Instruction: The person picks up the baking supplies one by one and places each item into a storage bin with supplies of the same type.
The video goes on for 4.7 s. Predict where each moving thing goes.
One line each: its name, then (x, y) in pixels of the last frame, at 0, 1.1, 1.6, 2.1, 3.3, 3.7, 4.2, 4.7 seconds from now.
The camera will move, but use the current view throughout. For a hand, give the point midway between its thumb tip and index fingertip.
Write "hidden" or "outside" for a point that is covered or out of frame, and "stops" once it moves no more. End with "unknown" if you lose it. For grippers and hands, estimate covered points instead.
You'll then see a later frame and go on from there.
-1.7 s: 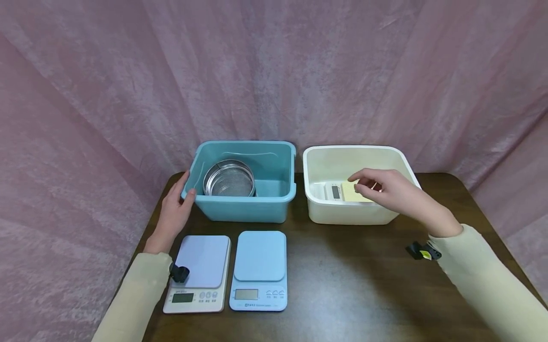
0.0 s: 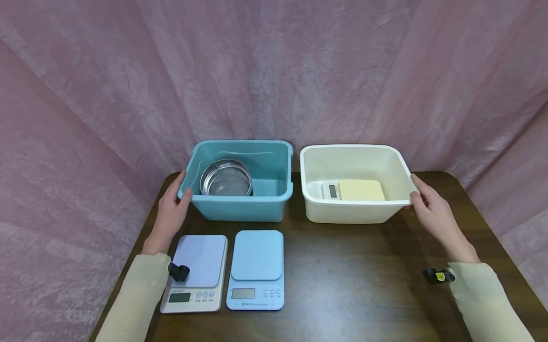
left hand: (186, 179) (177, 188) (172, 212) (177, 232) (179, 254) (176, 261) (177, 267) (176, 266)

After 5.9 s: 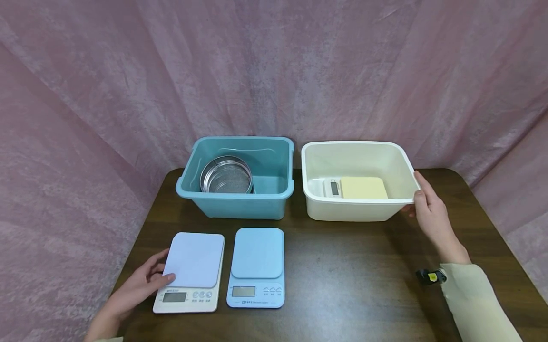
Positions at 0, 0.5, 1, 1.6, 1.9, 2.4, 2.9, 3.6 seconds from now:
white kitchen scale with lavender platform: (191, 271) (190, 269) (188, 266) (184, 264) (186, 266) (198, 270) (214, 268) (242, 254)
left hand: (172, 260) (169, 260) (167, 253) (160, 252) (162, 254) (173, 256) (189, 251) (216, 236)

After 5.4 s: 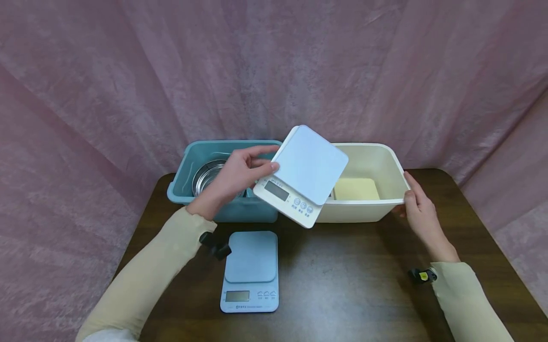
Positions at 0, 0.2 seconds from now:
left hand: (276, 157) (285, 148)

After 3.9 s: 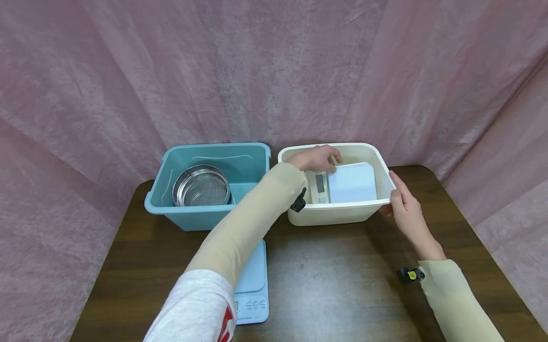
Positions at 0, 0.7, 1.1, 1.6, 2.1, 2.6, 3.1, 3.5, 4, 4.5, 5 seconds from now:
left hand: (336, 167) (335, 172) (330, 182) (311, 196) (286, 216) (265, 243) (240, 251) (221, 253) (211, 255) (211, 258) (212, 261)

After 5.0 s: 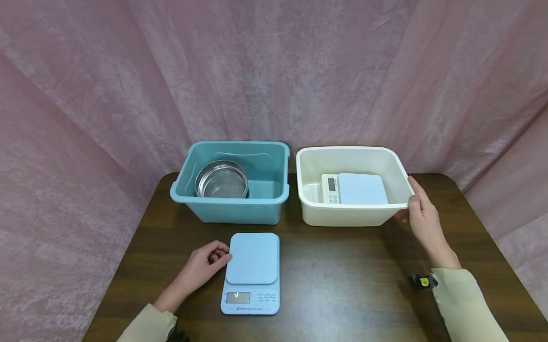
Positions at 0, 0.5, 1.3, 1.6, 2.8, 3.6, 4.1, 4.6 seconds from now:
light blue kitchen scale: (252, 273) (251, 272) (251, 270) (252, 270) (250, 269) (261, 268) (276, 267) (294, 257)
left hand: (228, 252) (231, 257) (232, 258) (232, 260) (233, 253) (243, 250) (258, 247) (275, 233)

